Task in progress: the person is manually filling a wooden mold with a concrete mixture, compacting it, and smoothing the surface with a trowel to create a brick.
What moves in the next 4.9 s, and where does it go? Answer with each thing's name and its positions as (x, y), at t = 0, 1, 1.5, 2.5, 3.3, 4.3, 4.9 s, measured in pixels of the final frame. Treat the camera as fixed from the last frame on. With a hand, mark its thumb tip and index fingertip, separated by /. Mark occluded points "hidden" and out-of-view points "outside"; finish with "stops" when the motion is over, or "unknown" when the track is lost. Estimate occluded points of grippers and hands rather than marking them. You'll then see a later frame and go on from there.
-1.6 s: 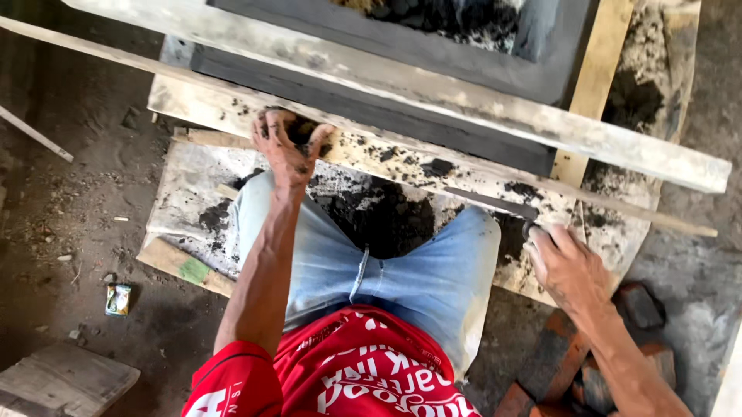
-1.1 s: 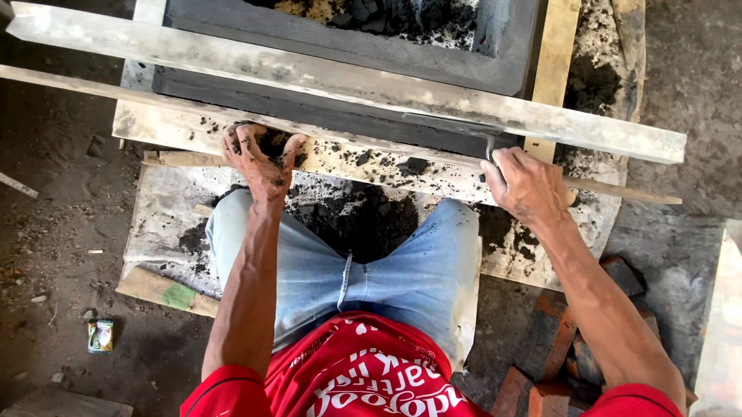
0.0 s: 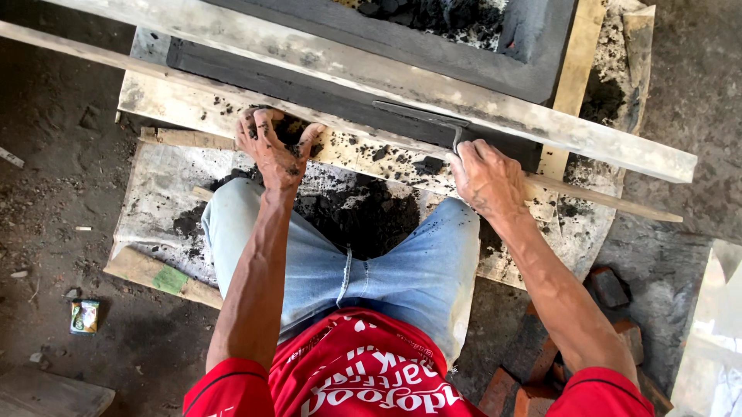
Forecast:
metal trowel with wooden handle: (452, 124) (350, 103) (300, 110) (610, 204) (622, 116) (557, 248) (556, 243)
thick pale straightedge bar: (354, 70) (354, 70) (354, 70) (354, 70) (407, 93) (322, 240) (322, 240)
long thin wooden plank: (319, 118) (319, 118) (319, 118) (319, 118) (319, 118) (319, 118) (357, 198)
left hand: (305, 120)/(276, 123) (314, 134)/(272, 122) (314, 132)/(275, 121) (242, 213)/(237, 176) (107, 48)/(120, 2) (174, 169)/(152, 137) (129, 171)/(123, 165)
right hand: (450, 161)/(463, 157) (357, 144)/(369, 141) (314, 144)/(326, 144) (569, 225)/(593, 238) (580, 167)/(606, 136) (526, 252)/(536, 245) (537, 242)/(536, 245)

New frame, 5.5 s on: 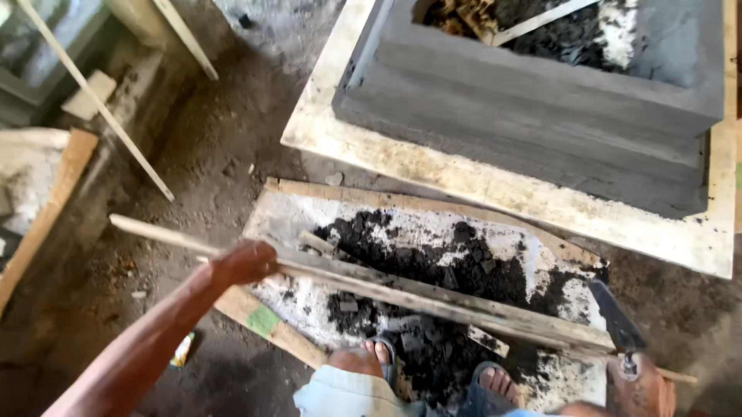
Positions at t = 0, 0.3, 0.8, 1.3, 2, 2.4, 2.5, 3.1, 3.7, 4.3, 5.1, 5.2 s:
metal trowel with wooden handle: (624, 334) (740, 407) (626, 389) (694, 304) outside outside outside outside outside outside outside outside
long thin wooden plank: (400, 298) (330, 261) (308, 233) (332, 251) (501, 110) (490, 121) (490, 122) (489, 121) (486, 113) (484, 133) stops
left hand: (276, 264)/(272, 271) (262, 238)/(268, 227) (263, 236)/(269, 220) (256, 245)/(244, 242) (319, 58)/(296, 50) (332, 61)/(310, 55) (333, 61)/(311, 55) (341, 61)/(327, 25) (594, 162)/(568, 98) (622, 144)/(572, 83) (652, 145)/(576, 91) (651, 150)/(580, 90)
right hand: (609, 361)/(626, 366) (724, 413)/outside outside/(726, 322) unknown

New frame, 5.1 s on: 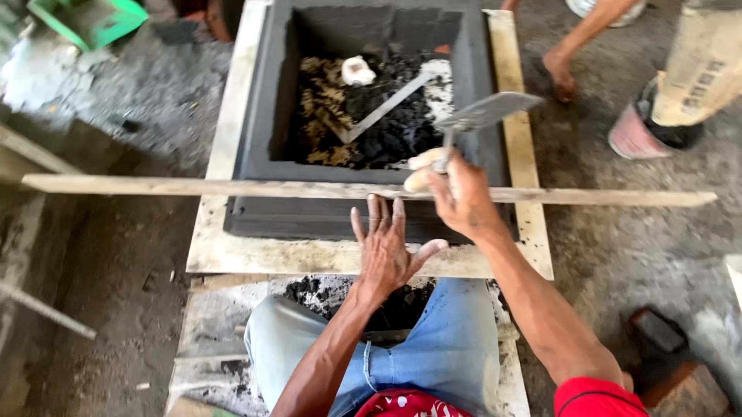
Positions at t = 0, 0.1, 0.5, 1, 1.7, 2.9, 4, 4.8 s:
metal trowel with wooden handle: (470, 119) (448, 121) (408, 113) (285, 193) (270, 195) (317, 189) (400, 192) (461, 192)
long thin wooden plank: (373, 191) (376, 192) (383, 195) (349, 183) (370, 186) (368, 192) (366, 192) (411, 194)
left hand: (447, 243)/(399, 199) (448, 244)/(401, 198) (446, 250)/(401, 200) (437, 243)/(414, 209) (442, 242)/(415, 202) (411, 260)/(393, 229) (306, 187)/(310, 208) (306, 189)/(314, 205)
right hand: (414, 174)/(421, 167) (412, 179)/(418, 175) (401, 186)/(413, 175) (309, 226)/(325, 219) (288, 220)/(302, 213) (347, 219)/(350, 211) (430, 218)/(420, 202) (495, 222)/(476, 203)

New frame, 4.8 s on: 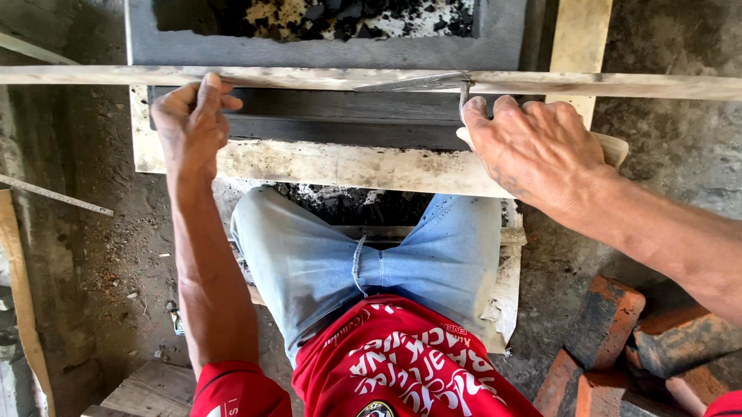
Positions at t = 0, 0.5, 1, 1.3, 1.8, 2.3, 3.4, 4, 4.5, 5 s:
metal trowel with wooden handle: (450, 81) (504, 82) (554, 88) (577, 90) (562, 88) (549, 98) (530, 97) (575, 164) (483, 247) (415, 255)
long thin wooden plank: (383, 80) (416, 84) (424, 89) (430, 90) (426, 88) (422, 100) (417, 91) (419, 91) hidden hidden
short wooden slat: (253, 218) (253, 218) (253, 218) (253, 218) (253, 218) (253, 218) (253, 218) (253, 218) (253, 218) (327, 234)
left hand: (214, 80)/(234, 103) (216, 75)/(233, 91) (218, 75)/(232, 93) (218, 76)/(231, 93) (211, 75)/(223, 89) (202, 102)/(208, 99) (215, 78)/(225, 92) (215, 79)/(225, 95) (210, 208)/(222, 197) (292, 244)/(299, 225)
right hand: (495, 135)/(473, 100) (561, 135)/(529, 102) (618, 167)/(582, 108) (627, 159)/(613, 122) (606, 151)/(596, 119) (568, 157)/(576, 124) (551, 155)/(554, 116) (584, 198)/(606, 190) (467, 257)/(491, 258) (418, 267)/(421, 253)

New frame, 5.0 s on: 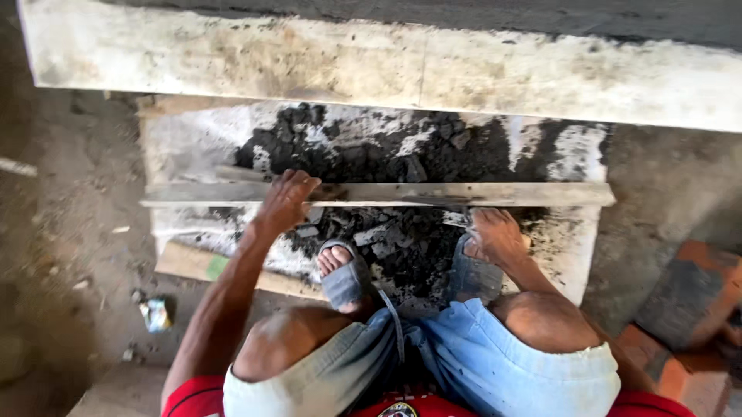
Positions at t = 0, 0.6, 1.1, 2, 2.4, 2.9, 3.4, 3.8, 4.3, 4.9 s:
metal trowel with wooden handle: (466, 220) (457, 201) (463, 193) (534, 228) (578, 235) outside outside outside outside outside
short wooden slat: (348, 195) (356, 196) (341, 199) (346, 209) (367, 228) (407, 80) outside outside outside outside
left hand: (308, 209)/(320, 183) (322, 180)/(327, 165) (320, 209)/(326, 183) (316, 204)/(332, 191) (337, 239)/(338, 198) (271, 116)/(247, 67) (300, 43)/outside outside outside (323, 6)/(304, 29)
right hand: (470, 235)/(475, 217) (469, 228)/(479, 213) (470, 231)/(477, 200) (520, 268)/(528, 265) (566, 287)/(571, 278) outside outside outside outside outside

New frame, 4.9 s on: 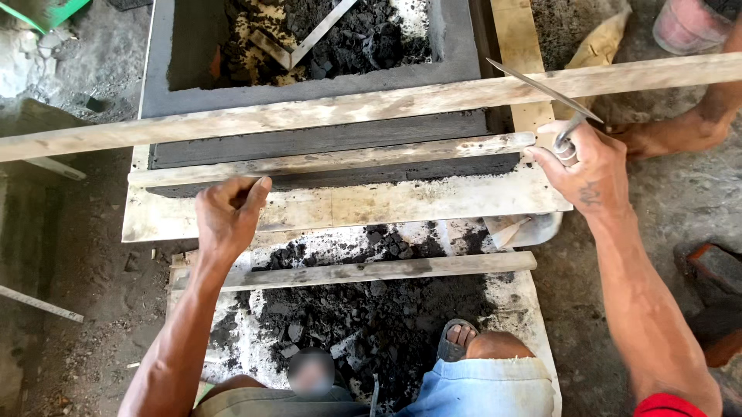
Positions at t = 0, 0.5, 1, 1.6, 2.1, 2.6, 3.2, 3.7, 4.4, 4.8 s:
metal trowel with wooden handle: (568, 104) (556, 107) (554, 113) (548, 112) (541, 171) (524, 159) (511, 155) (491, 156) (479, 149) (474, 151)
short wooden slat: (336, 160) (342, 158) (338, 157) (334, 159) (318, 162) (315, 166) (322, 169) (318, 167) (314, 164) (312, 164)
left hand: (268, 181)/(263, 191) (268, 167)/(283, 179) (262, 169)/(278, 180) (259, 169)/(276, 179) (294, 171)/(317, 179) (294, 172)/(314, 182) (294, 174)/(313, 182) (293, 175)/(313, 181) (297, 170)/(317, 176) (290, 172)/(311, 179)
right hand: (531, 148)/(547, 131) (519, 143)/(537, 132) (515, 146)/(532, 131) (508, 146)/(526, 132) (595, 189)/(603, 181) (569, 164)/(573, 149) (554, 158)/(566, 145) (537, 156)/(542, 137) (512, 142)/(524, 127) (527, 159)/(536, 141)

